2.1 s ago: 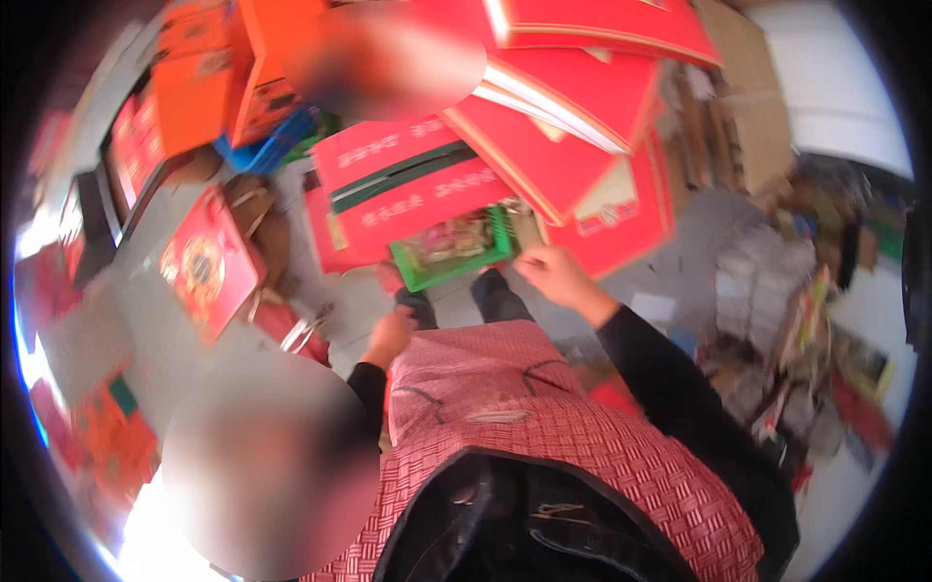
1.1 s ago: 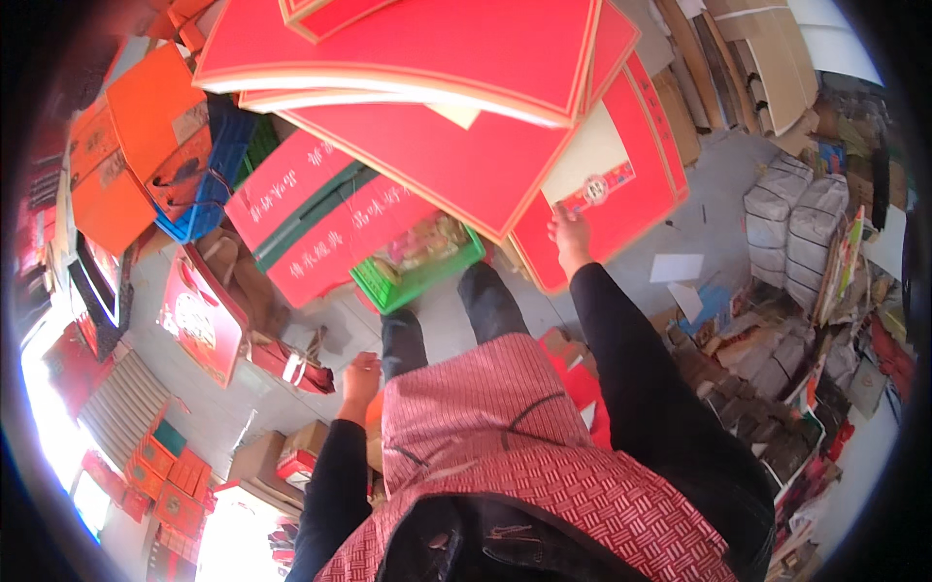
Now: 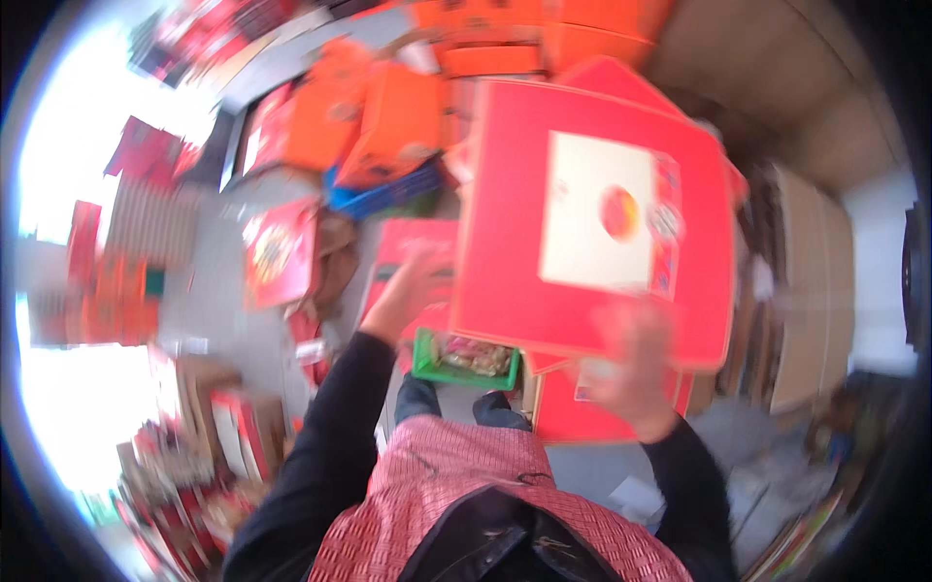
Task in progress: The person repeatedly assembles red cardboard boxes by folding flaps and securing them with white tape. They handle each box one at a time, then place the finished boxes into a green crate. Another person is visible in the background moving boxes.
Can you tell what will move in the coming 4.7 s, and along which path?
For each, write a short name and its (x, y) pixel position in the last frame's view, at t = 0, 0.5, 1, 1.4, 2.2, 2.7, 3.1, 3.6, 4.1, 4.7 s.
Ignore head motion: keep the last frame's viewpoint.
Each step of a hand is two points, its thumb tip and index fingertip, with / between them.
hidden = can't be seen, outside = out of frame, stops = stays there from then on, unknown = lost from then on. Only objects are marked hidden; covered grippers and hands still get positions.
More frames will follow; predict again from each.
red gift bag with cream label: (597, 221) (520, 313) (324, 237) (353, 314) (457, 338) (431, 345) (445, 363) (436, 373) (396, 387) (442, 362)
beige ribbon handle: hidden hidden hidden hidden hidden hidden hidden (552, 382) (524, 403) (479, 433)
left hand: (435, 251)/(456, 252) (411, 315)/(422, 314) (319, 267)/(310, 222) (323, 300)/(352, 285) (360, 255)/(362, 237) (352, 242)/(341, 197) (344, 296)/(336, 258) (370, 324)/(364, 305) (427, 376)/(439, 357) (427, 362)/(434, 342)
right hand: (602, 344)/(636, 304) (663, 390)/(668, 355) (328, 360)/(368, 324) (525, 370)/(516, 366) (659, 334)/(648, 335) (521, 355)/(527, 356) (526, 347)/(517, 353) (549, 385)/(548, 377) (383, 515)/(392, 510) (492, 426)/(481, 424)

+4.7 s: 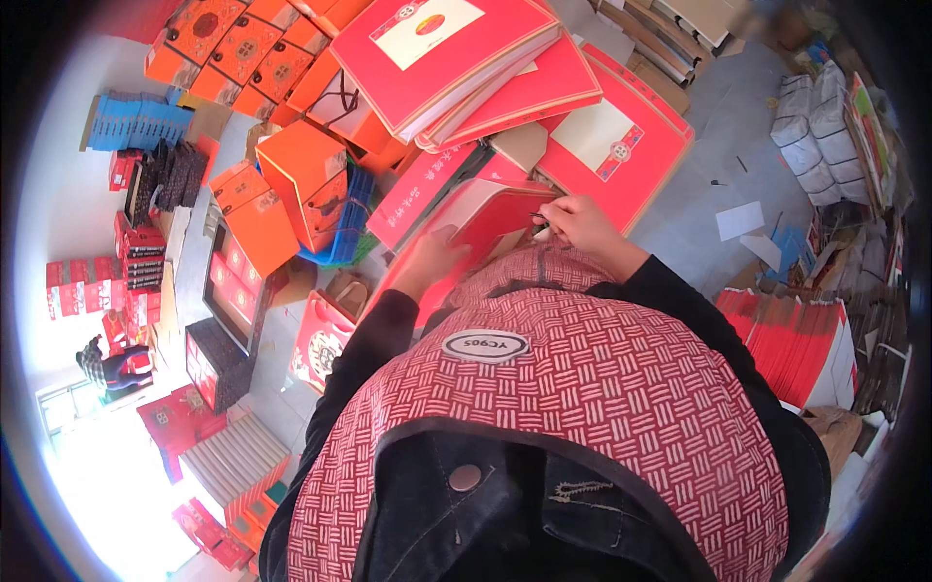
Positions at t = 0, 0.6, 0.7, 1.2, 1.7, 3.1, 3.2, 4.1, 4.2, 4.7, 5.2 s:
red gift bag with cream label: (473, 230) (359, 173) (353, 175) (348, 190) (359, 201) (404, 174) (381, 193) (298, 309) (308, 309) (344, 270) (353, 233)
beige ribbon handle: (542, 228) (364, 218) (361, 229) (366, 235) (411, 232) (405, 228) (446, 154) (353, 184) (376, 146) (361, 215) (381, 193)
left hand: (469, 248)/(459, 237) (322, 211)/(337, 226) (322, 217)/(337, 235) (332, 234)/(343, 254) (363, 249)/(376, 239) (394, 269)/(388, 273) (361, 282)/(358, 291) (292, 369)/(294, 382) (302, 329)/(300, 340) (359, 299)/(359, 291) (363, 296)/(371, 294)
right hand: (539, 210)/(536, 224) (365, 218)/(369, 210) (360, 230)/(367, 226) (362, 241)/(376, 233) (394, 236)/(403, 243) (438, 211)/(478, 229) (514, 105)/(546, 134) outside outside (408, 232)/(404, 237) (373, 272)/(375, 270)

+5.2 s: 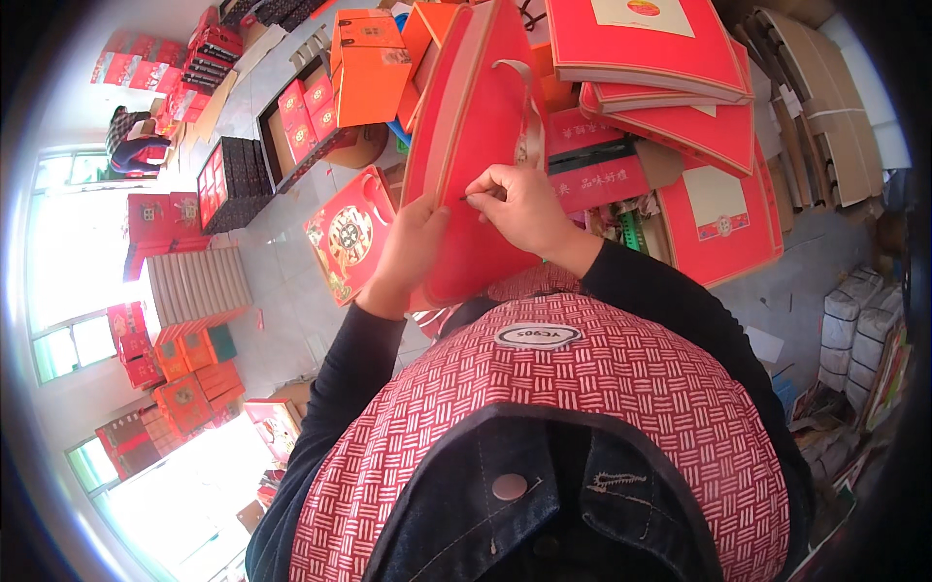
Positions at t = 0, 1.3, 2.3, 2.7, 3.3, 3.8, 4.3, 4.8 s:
red gift bag with cream label: (473, 145) (489, 130) (528, 124) (543, 162) (526, 132) (560, 110) (536, 108) (470, 152)
beige ribbon handle: (530, 128) (544, 104) hidden hidden (577, 168) (582, 149) (569, 143) hidden
beige ribbon handle: hidden hidden hidden hidden hidden (637, 220) (684, 193) (695, 191)
left hand: (446, 210)/(453, 212) (476, 186)/(488, 185) (536, 247)/(534, 211) (540, 277)/(545, 250) (462, 276)/(469, 254) (536, 108)/(496, 71) (498, 148)/(502, 126) (482, 169)/(484, 177)
right hand: (474, 195)/(476, 193) (497, 188)/(503, 184) (574, 146)/(584, 167) (604, 130)/(606, 132) (690, 187)/(683, 195) (632, 230)/(636, 229) (708, 210)/(704, 215) (714, 163)/(708, 156)

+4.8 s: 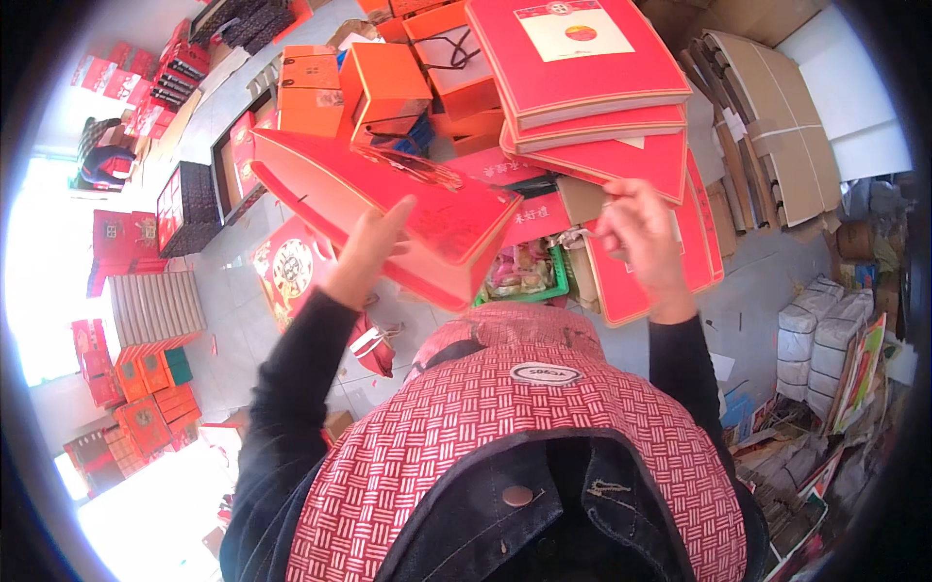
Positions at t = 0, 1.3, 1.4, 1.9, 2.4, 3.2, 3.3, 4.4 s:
red gift bag with cream label: (400, 201) (415, 221) (411, 220) (407, 216) (402, 219) (397, 212) (400, 206) (456, 241)
beige ribbon handle: hidden hidden hidden hidden hidden (320, 248) (328, 235) (415, 219)
beige ribbon handle: (597, 233) (403, 281) (404, 280) (410, 275) (417, 270) (443, 286) (447, 288) (497, 314)
left hand: (409, 216)/(413, 222) (397, 290)/(395, 269) (396, 289)/(394, 271) (400, 286)/(397, 276) (398, 287)/(405, 275) (428, 281)/(432, 291) (428, 285)/(435, 292) (457, 328)/(450, 303)
right hand: (616, 207)/(611, 200) (406, 280)/(412, 278) (407, 286)/(411, 281) (414, 289)/(414, 283) (414, 272)/(419, 267) (411, 269)/(457, 269) (433, 265)/(460, 266) (507, 326)/(527, 326)

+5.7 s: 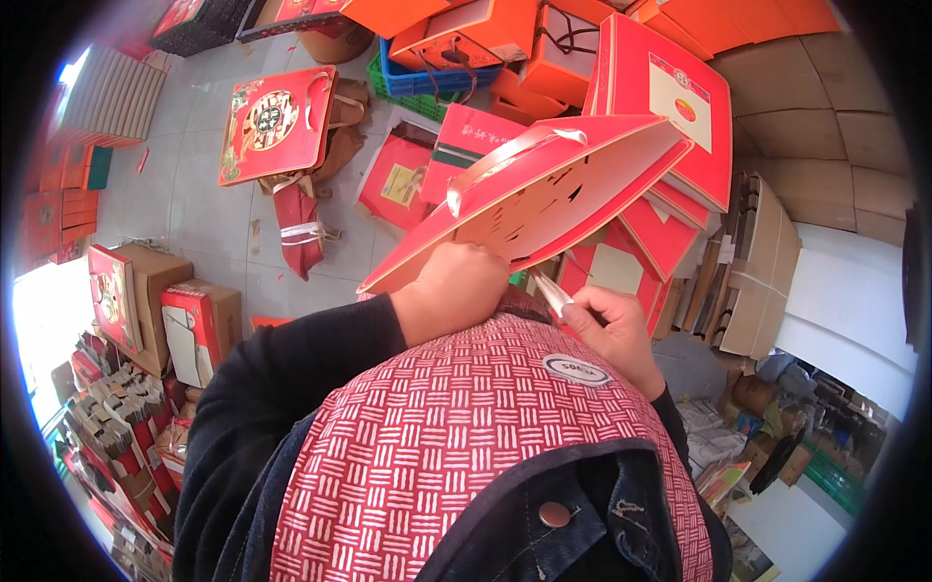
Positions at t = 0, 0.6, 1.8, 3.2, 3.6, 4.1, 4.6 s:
red gift bag with cream label: (532, 196) (536, 187) (538, 148) (515, 174) (518, 170) (521, 177) (522, 168)
beige ribbon handle: (553, 294) (572, 296) (638, 196) (528, 209) (531, 214) (523, 210) (538, 208)
left hand: (489, 287)/(482, 280) (504, 281)/(513, 258) (605, 123)/(593, 92) (563, 129)/(586, 106) (563, 131)/(580, 110) (573, 138)/(591, 114) (591, 115)/(595, 127)
right hand: (564, 310)/(569, 316) (593, 332)/(602, 332) (701, 186)/(697, 189) (598, 122)/(596, 125) (596, 122)/(590, 124) (591, 122)/(583, 125) (609, 102)/(594, 132)

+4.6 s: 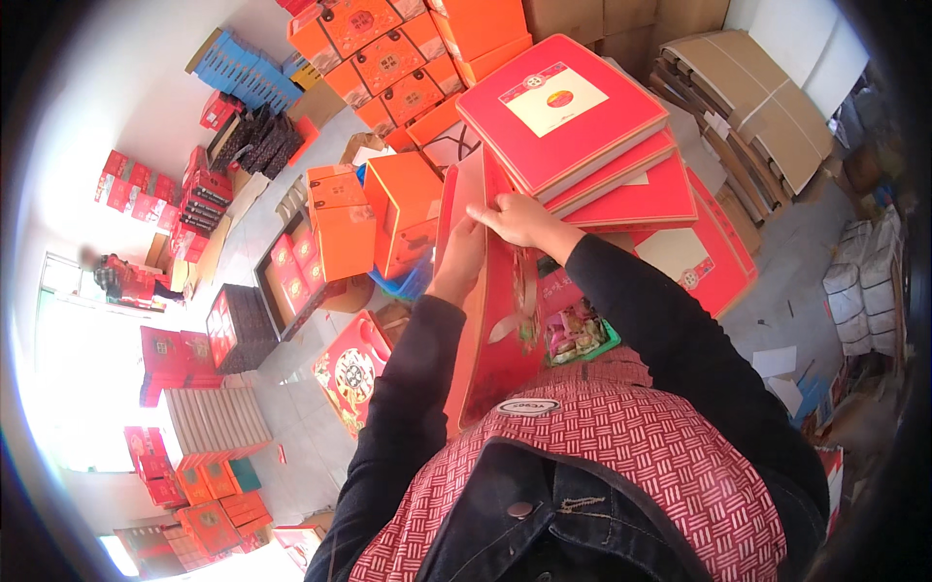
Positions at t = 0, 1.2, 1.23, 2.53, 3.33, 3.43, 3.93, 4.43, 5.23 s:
red gift bag with cream label: (492, 291) (512, 254) (515, 253) (498, 249) (320, 425) (325, 400) (371, 358) stops
beige ribbon handle: hidden hidden hidden (480, 268) (327, 428) (317, 439) (380, 353) (380, 353) hidden
beige ribbon handle: (517, 308) hidden hidden hidden hidden (333, 372) hidden hidden hidden
left hand: (484, 217)/(497, 217) (512, 205)/(514, 212) (514, 204)/(517, 213) (543, 252)/(538, 257) (322, 420)/(321, 421) (333, 399)/(332, 401) (489, 377)/(487, 375) (519, 382)/(518, 381) (503, 166)/(513, 169)
right hand: (472, 206)/(501, 221) (528, 218)/(535, 240) (530, 218)/(537, 240) (542, 208)/(546, 217) (582, 336)/(590, 342) (576, 346)/(584, 352) (614, 329)/(617, 337) (637, 276)/(639, 282) (680, 105)/(681, 108)

